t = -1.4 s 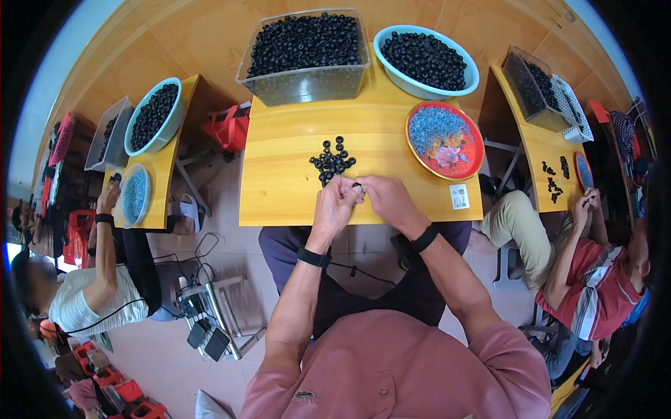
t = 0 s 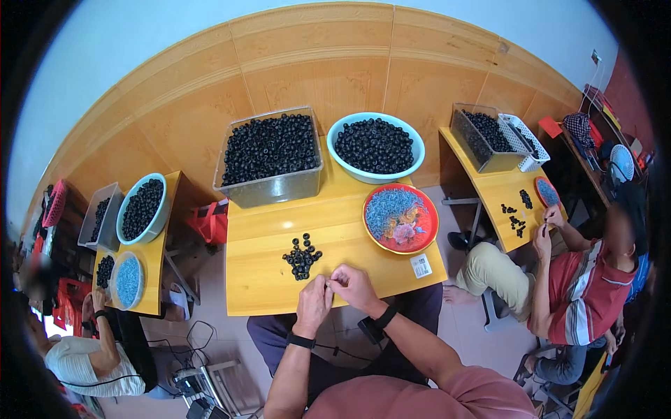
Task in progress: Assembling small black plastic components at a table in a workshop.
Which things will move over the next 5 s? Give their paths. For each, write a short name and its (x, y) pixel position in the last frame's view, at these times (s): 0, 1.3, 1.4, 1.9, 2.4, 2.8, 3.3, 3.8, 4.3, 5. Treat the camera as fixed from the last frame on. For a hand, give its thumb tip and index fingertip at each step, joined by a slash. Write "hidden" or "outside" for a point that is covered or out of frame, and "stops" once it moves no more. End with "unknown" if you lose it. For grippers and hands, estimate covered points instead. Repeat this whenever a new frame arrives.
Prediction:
small black plastic wheel: hidden (319, 260) (321, 261) (326, 277) stops
left hand: (330, 286)/(326, 280) (338, 287)/(329, 297) (337, 286)/(330, 295) (326, 281)/(323, 274) (329, 283)/(325, 278) (329, 284)/(325, 279) (329, 284)/(326, 280) (328, 283)/(325, 279) (326, 277)/(321, 272) (326, 279)/(322, 274)
right hand: (330, 281)/(334, 280) (323, 263)/(320, 255) (325, 263)/(322, 257) (331, 280)/(324, 274) (391, 231)/(388, 227) (397, 230)/(391, 226) (398, 231)/(395, 228) (391, 235)/(392, 230) (331, 285)/(333, 277) (336, 275)/(338, 271)

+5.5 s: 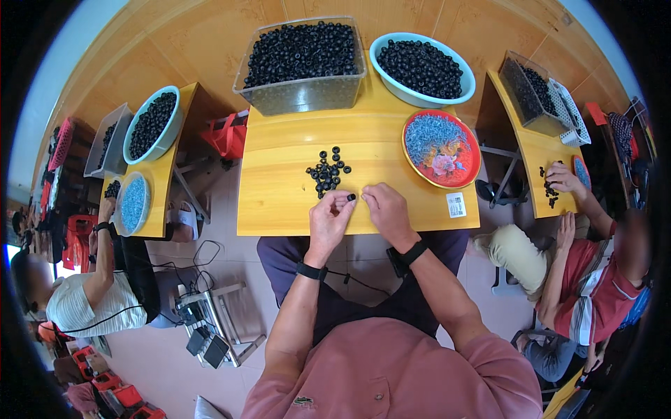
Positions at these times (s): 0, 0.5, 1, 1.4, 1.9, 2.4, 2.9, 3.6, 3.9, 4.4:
small black plastic wheel: (351, 197) (355, 198) (371, 210) (375, 217) (368, 210) (367, 211) (364, 208) stops
left hand: (353, 201)/(349, 194) (356, 202)/(352, 196) (369, 214)/(365, 207) (373, 222)/(372, 213) (369, 216)/(366, 207) (368, 216)/(363, 209) (365, 213)/(362, 206) stops
right hand: (366, 196)/(368, 194) (362, 199)/(361, 192) (363, 186)/(360, 181) (344, 187)/(338, 187) (368, 193)/(365, 190) (369, 199)/(361, 195) (370, 199)/(366, 195) (370, 206)/(370, 200) stops

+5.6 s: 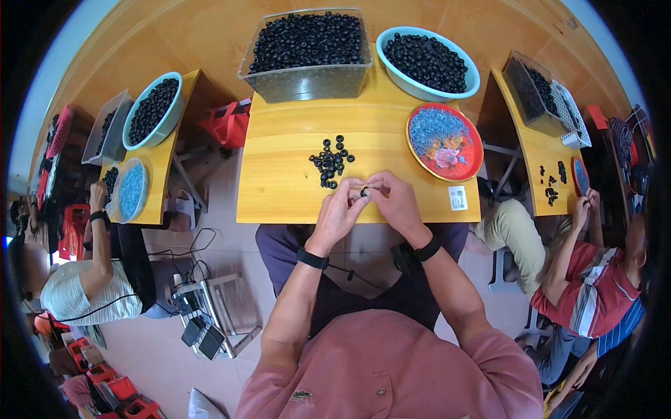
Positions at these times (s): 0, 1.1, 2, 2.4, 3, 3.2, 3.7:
small black plastic wheel: hidden hidden hidden (353, 172) (358, 183) (353, 188) (352, 185)
left hand: (367, 197)/(361, 188) (363, 201)/(356, 192) (366, 203)/(352, 212) (365, 200)/(353, 208) (357, 188)/(353, 180) (354, 191)/(353, 186) (352, 191)/(349, 185)
right hand: (370, 190)/(371, 183) (360, 193)/(363, 191) (352, 169)/(345, 165) (358, 174)/(356, 169) (363, 187)/(363, 178) (360, 193)/(361, 186) (436, 153)/(434, 154)

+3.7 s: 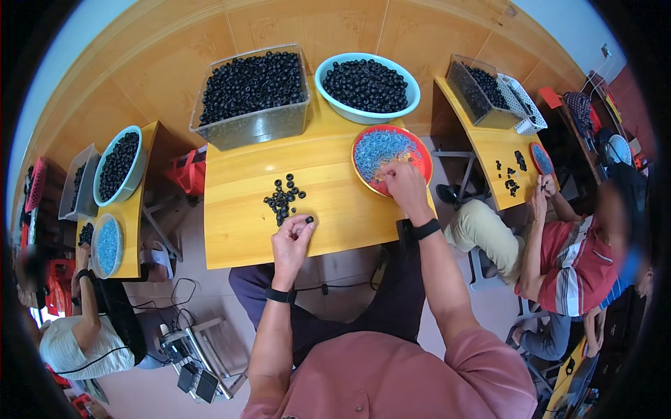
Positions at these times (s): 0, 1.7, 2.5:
right hand: (386, 173)/(384, 175) (318, 222)/(316, 216) (317, 227)/(317, 223)

